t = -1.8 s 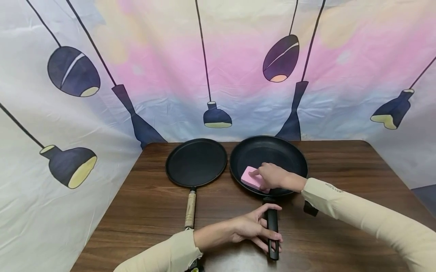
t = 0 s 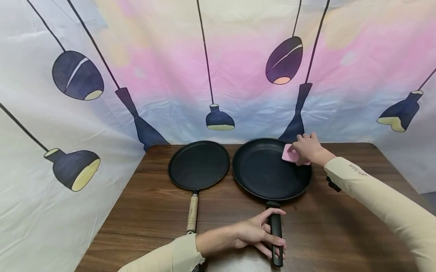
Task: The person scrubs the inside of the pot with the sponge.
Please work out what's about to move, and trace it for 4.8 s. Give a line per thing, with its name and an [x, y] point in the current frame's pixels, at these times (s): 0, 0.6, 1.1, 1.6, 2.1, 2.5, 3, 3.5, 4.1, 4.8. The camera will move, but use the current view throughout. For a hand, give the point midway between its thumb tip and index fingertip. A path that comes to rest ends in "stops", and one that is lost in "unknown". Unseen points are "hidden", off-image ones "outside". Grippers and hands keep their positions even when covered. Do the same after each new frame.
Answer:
pink sponge: [294, 155] [271, 148] [257, 159] [256, 181] [284, 192] [288, 170] [273, 172] [282, 165] [282, 166] [272, 179]
right hand: [288, 157] [266, 150] [249, 159] [247, 180] [276, 191] [279, 172] [266, 173] [274, 168] [275, 169] [267, 180]

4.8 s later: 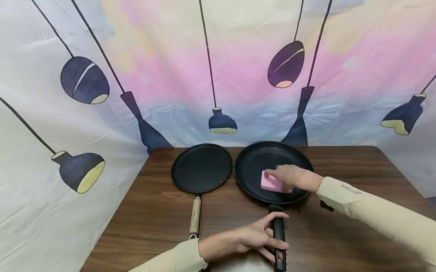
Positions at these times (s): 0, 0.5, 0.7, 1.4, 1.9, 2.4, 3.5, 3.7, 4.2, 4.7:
pink sponge: [275, 182] [277, 183] [266, 185] [281, 163] [280, 175] [279, 180] [279, 182] [266, 188] [264, 159] [285, 177]
right hand: [269, 183] [269, 185] [260, 187] [276, 165] [274, 177] [271, 183] [275, 186] [261, 190] [259, 161] [278, 179]

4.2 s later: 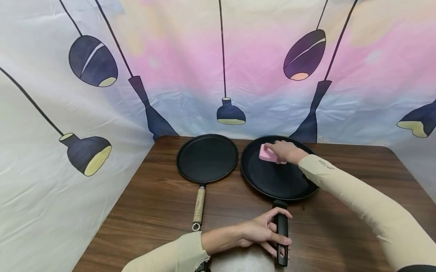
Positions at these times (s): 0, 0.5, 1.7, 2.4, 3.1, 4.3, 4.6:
pink sponge: [272, 154] [293, 174] [284, 180] [285, 179] [295, 164] [345, 170] [346, 176]
right hand: [266, 156] [285, 175] [279, 183] [279, 182] [290, 166] [340, 169] [342, 173]

